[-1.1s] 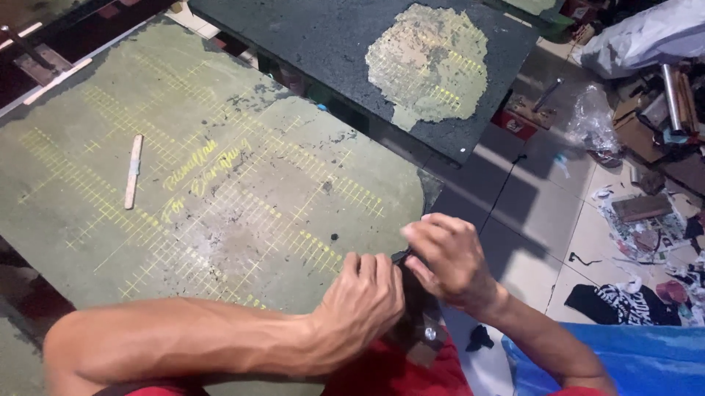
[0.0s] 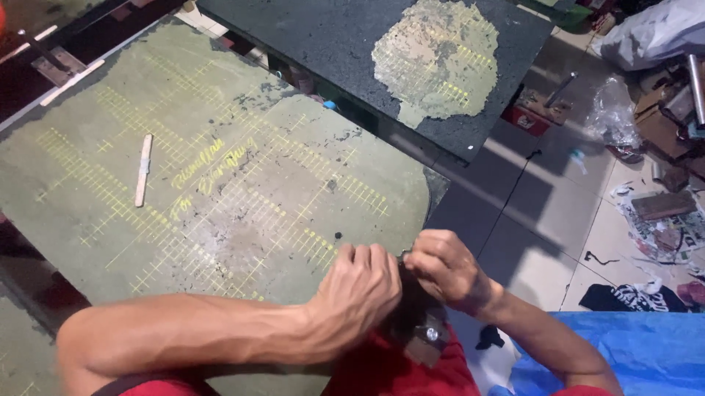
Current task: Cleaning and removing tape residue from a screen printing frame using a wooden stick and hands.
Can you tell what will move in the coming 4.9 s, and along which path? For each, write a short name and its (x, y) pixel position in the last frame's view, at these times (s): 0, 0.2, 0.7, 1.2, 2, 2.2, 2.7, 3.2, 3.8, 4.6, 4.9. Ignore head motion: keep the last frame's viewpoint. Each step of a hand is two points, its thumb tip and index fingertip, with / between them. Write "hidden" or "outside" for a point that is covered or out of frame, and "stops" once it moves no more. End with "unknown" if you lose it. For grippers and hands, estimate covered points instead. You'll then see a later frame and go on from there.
black strip of tape residue: (403, 261) (396, 262) (395, 265) (400, 259) (392, 272) stops
left hand: (377, 269)/(376, 278) (375, 267)/(374, 273) (394, 295)/(370, 255) (387, 260)/(376, 244) (383, 295)/(376, 301) (380, 302)/(380, 293) (386, 297)/(375, 280) (384, 294)/(386, 275) (385, 296)/(383, 267) (378, 296)/(389, 267) (384, 295)/(383, 255)
right hand: (411, 270)/(410, 260) (399, 267)/(391, 249) (401, 266)/(402, 268) (393, 269)/(404, 268) (400, 268)/(391, 250) (399, 275)/(389, 260) (403, 271)/(390, 260) (398, 275)/(387, 259) (399, 275)/(392, 263) (401, 275)/(396, 261) (407, 272)/(398, 261)

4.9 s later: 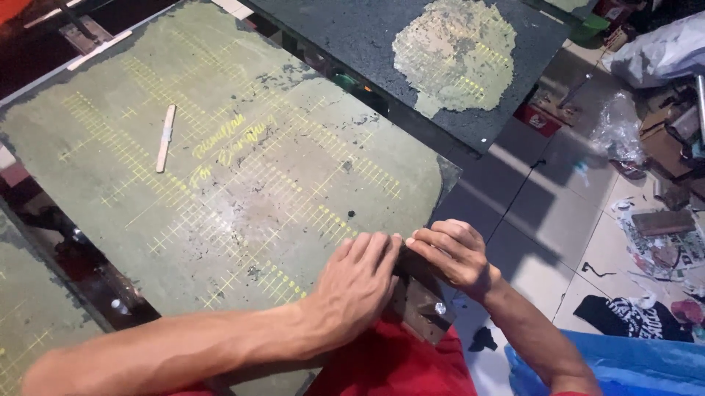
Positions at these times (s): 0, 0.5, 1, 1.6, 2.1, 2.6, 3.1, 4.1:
left hand: (395, 274)/(397, 236) (389, 274)/(397, 258) (393, 271)/(401, 251) (398, 280)/(393, 246) (392, 273)/(394, 254) (418, 303)/(402, 248) (417, 296)/(401, 247) (406, 286)/(400, 247)
right hand: (420, 251)/(411, 241) (417, 251)/(412, 242) (424, 256)/(415, 247) (417, 247)/(410, 234) (424, 244)/(412, 235) (423, 236)/(417, 228) (424, 231)/(421, 230) (417, 254)/(421, 232)

